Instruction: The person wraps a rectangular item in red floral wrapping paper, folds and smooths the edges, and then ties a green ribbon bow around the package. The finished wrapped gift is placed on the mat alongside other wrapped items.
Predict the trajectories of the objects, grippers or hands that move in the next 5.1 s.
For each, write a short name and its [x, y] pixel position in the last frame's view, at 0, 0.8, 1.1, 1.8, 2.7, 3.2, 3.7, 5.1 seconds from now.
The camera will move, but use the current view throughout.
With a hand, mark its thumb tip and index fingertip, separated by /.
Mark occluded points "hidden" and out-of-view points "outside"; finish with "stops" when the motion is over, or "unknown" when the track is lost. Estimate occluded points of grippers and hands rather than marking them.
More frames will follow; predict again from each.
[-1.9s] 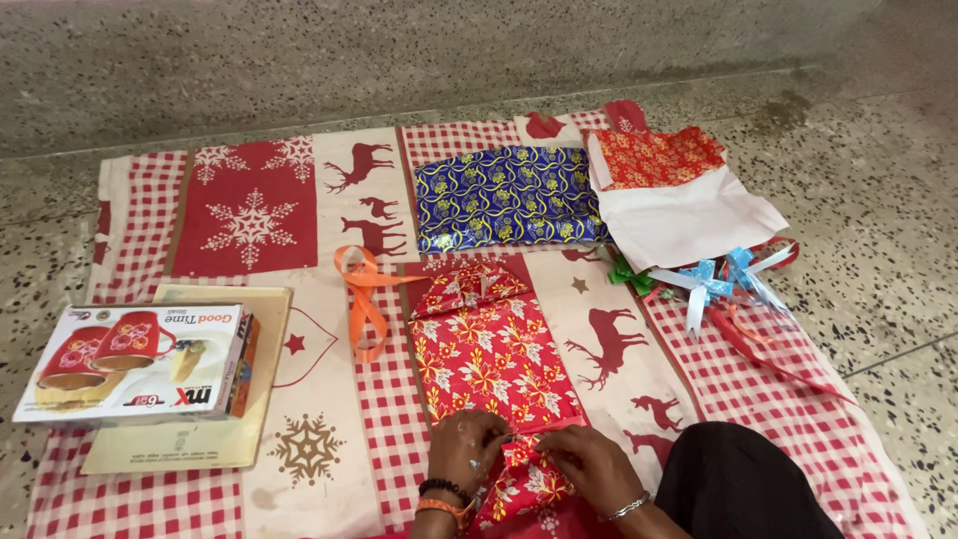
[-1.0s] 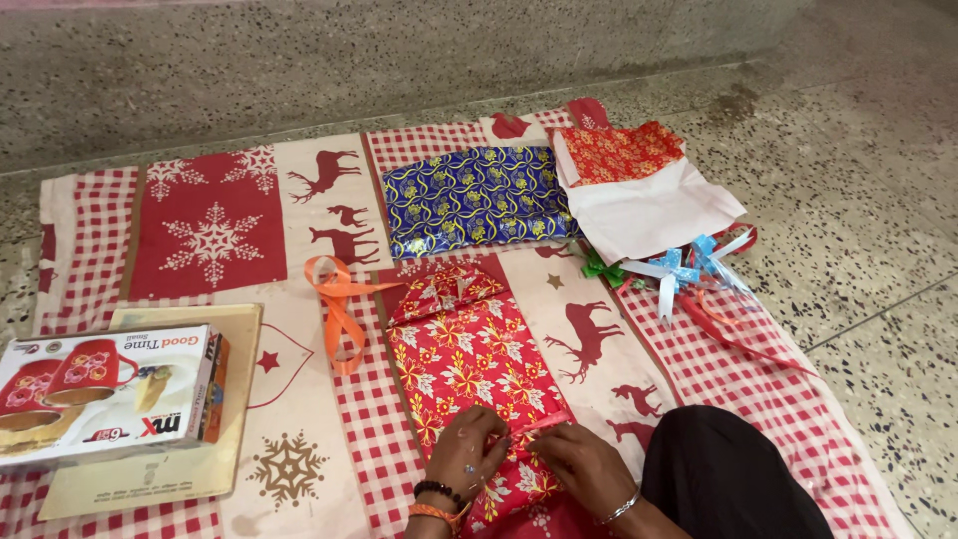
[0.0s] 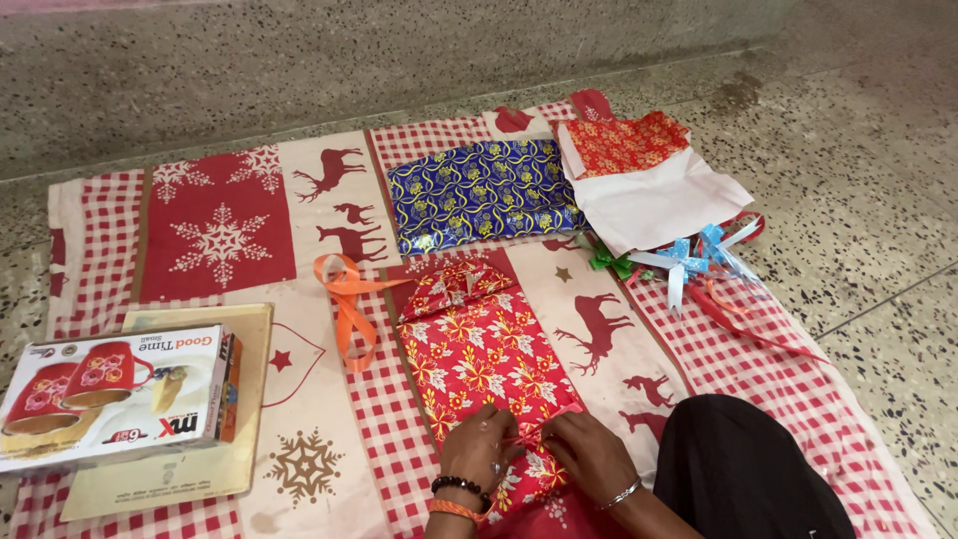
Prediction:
red floral wrapped gift with ribbon band: [486, 370] [486, 371] [487, 373] [500, 379] [510, 387] [500, 377] stops
left hand: [517, 446]/[508, 433] [500, 454]/[490, 443] [488, 462]/[479, 439] [507, 472]/[480, 433] [528, 483]/[513, 448] [524, 471]/[520, 453] [514, 467]/[505, 454] [535, 499]/[526, 449]
right hand: [546, 444]/[548, 433] [540, 483]/[528, 445] [542, 485]/[528, 443] [566, 478]/[536, 438] [568, 459]/[551, 432] [553, 448]/[557, 443] [544, 442]/[548, 434] [598, 403]/[587, 404]

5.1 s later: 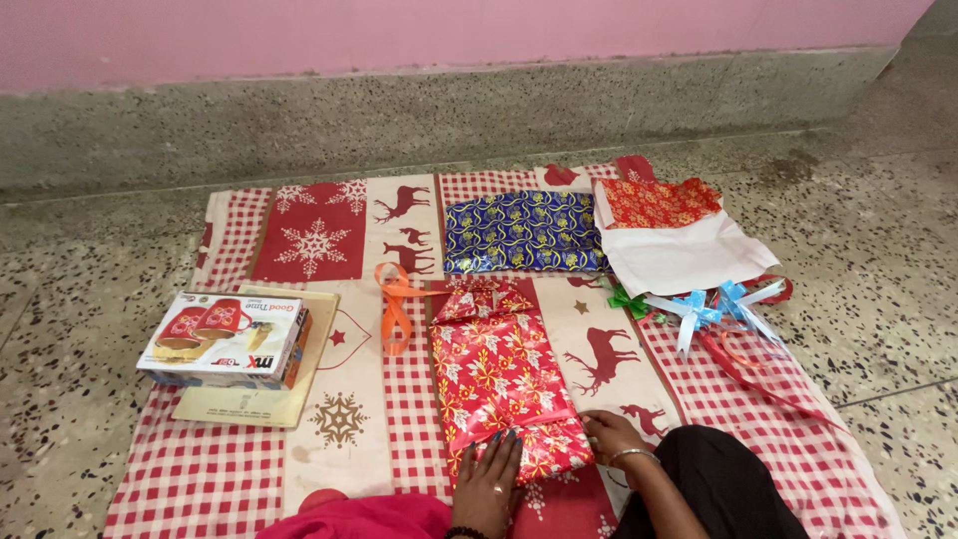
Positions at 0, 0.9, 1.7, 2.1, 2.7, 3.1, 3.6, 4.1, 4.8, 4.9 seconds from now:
red floral wrapped gift with ribbon band: [501, 385] [537, 306] [526, 379] [516, 407] [508, 387] [496, 400] [493, 405] [490, 403] stops
left hand: [513, 490]/[513, 444] [452, 319]/[468, 323] [424, 395]/[433, 374] [426, 415]/[430, 406] [418, 418]/[422, 393] [416, 407]/[416, 400] [391, 420]/[416, 400] [474, 422]/[469, 382] [501, 432]/[509, 399] [502, 431]/[508, 397]
right hand: [587, 420]/[579, 422] [626, 359]/[613, 348] [626, 363]/[606, 368] [598, 372]/[581, 392] [594, 390]/[578, 378] [558, 394]/[549, 361] [584, 398]/[576, 356] [590, 386]/[592, 387] [584, 383]/[603, 353] [584, 377]/[604, 347]

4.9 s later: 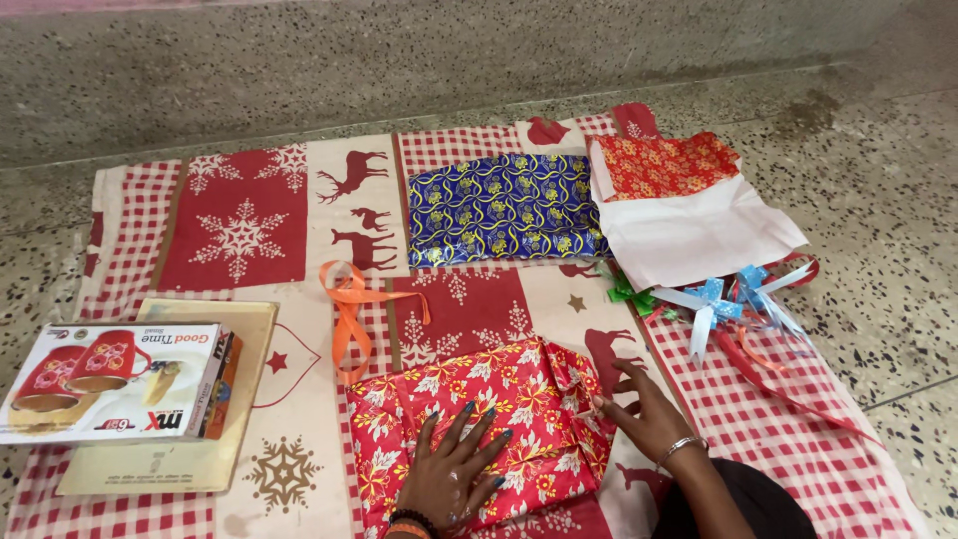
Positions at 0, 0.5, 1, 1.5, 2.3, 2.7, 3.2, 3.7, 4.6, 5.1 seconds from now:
left hand: [498, 474]/[504, 432] [498, 481]/[504, 434] [499, 479]/[503, 433] [499, 477]/[503, 432] [496, 476]/[504, 432] [493, 480]/[503, 432] [495, 492]/[501, 444] [542, 395]/[529, 348] [574, 418]/[548, 362] [540, 416]/[531, 406]
right hand: [596, 403]/[617, 359] [593, 434]/[611, 381] [516, 476]/[537, 415] [522, 457]/[550, 407] [623, 408]/[620, 392] [611, 407]/[610, 403] [609, 413]/[612, 411] [604, 412]/[608, 412] [594, 419]/[601, 408] [561, 428]/[570, 408]

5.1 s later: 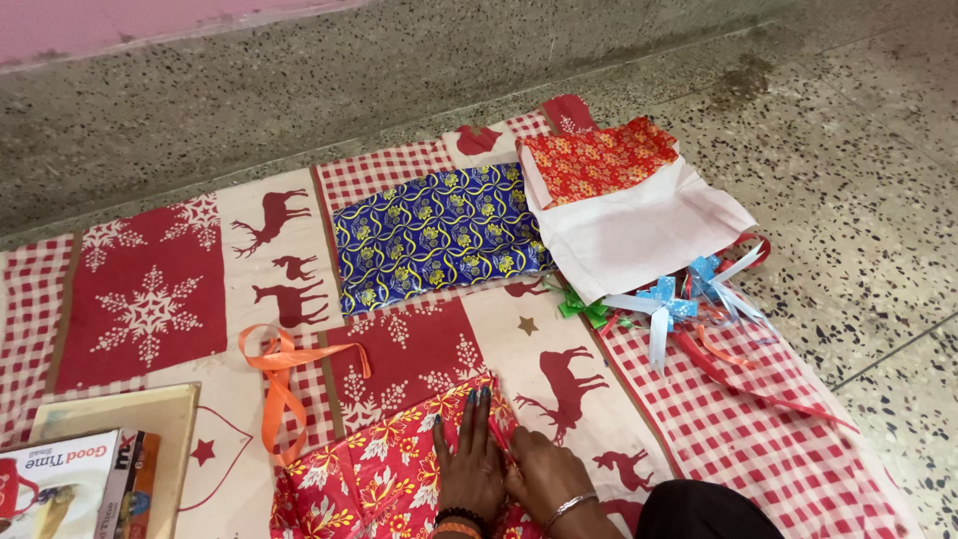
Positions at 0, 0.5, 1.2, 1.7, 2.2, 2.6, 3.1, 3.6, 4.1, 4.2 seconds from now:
red floral wrapped gift with ribbon band: [412, 473] [413, 479] [402, 480] [404, 480] [406, 479] [396, 480] [403, 484] [403, 501] [423, 502] [424, 504]
left hand: [494, 452]/[486, 440] [500, 484]/[477, 405] [483, 487]/[469, 402] [477, 496]/[471, 397] [472, 487]/[474, 397] [463, 464]/[462, 409] [477, 431]/[477, 421] [414, 448]/[407, 428] outside/[273, 524] outside/[287, 519]
right hand: [512, 468]/[520, 444] [511, 470]/[519, 447] [497, 478]/[497, 448] [489, 465]/[498, 450] [486, 473]/[492, 441] [485, 478]/[491, 440] [498, 479]/[490, 440] [502, 480]/[484, 434] [504, 481]/[493, 428] [505, 478]/[495, 427]

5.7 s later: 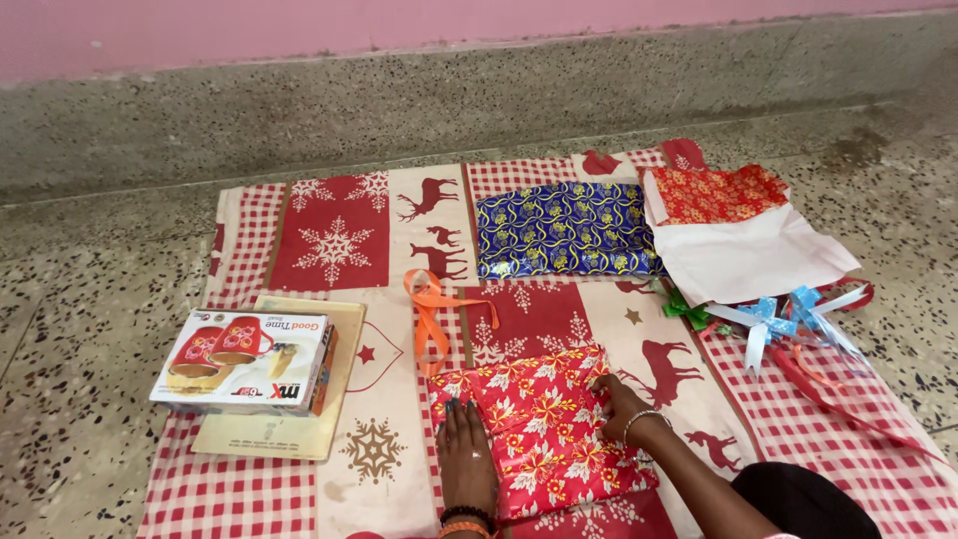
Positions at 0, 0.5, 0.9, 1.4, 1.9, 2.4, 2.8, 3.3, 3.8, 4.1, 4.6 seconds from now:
red floral wrapped gift with ribbon band: [536, 431] [537, 431] [538, 430] [538, 432] [537, 430] [539, 434] [539, 432] [540, 430] [539, 417] [542, 372] [565, 397]
left hand: [470, 449]/[466, 404] [479, 434]/[469, 398] [497, 440]/[477, 399] [474, 429]/[465, 383] [478, 437]/[455, 420] [476, 432]/[469, 429] [476, 432]/[429, 413] [479, 428]/[433, 410] [476, 417]/[462, 399] [474, 419]/[459, 395] [462, 399]/[466, 398]
right hand: [601, 437]/[597, 391] [600, 438]/[597, 391] [600, 437]/[597, 390] [600, 437]/[596, 390] [599, 436]/[603, 409] [596, 418]/[603, 411] [599, 420]/[631, 391] [600, 421]/[632, 388] [604, 406]/[627, 373] [617, 365]/[643, 343] [649, 376]/[657, 371]

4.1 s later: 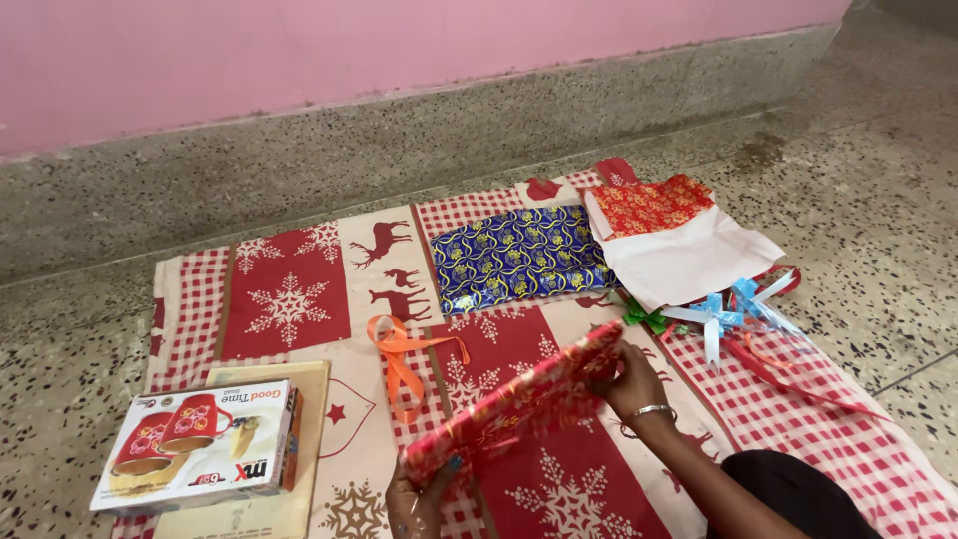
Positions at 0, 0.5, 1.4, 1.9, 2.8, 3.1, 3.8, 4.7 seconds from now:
red floral wrapped gift with ribbon band: [516, 404] [543, 427] [531, 436] [527, 443] [520, 441] [519, 442] [517, 445] [519, 429]
left hand: [455, 466]/[436, 444] [439, 448]/[443, 446] [440, 462]/[450, 464] [443, 478]/[443, 475] [441, 485]/[426, 475] [447, 488]/[430, 475] [440, 479]/[419, 439] [438, 460]/[419, 424]
right hand: [587, 385]/[608, 359] [619, 391]/[626, 384] [624, 409]/[616, 405] [614, 422]/[610, 416] [611, 416]/[605, 412] [607, 414]/[605, 411] [601, 423]/[596, 394] [464, 392]/[455, 373]

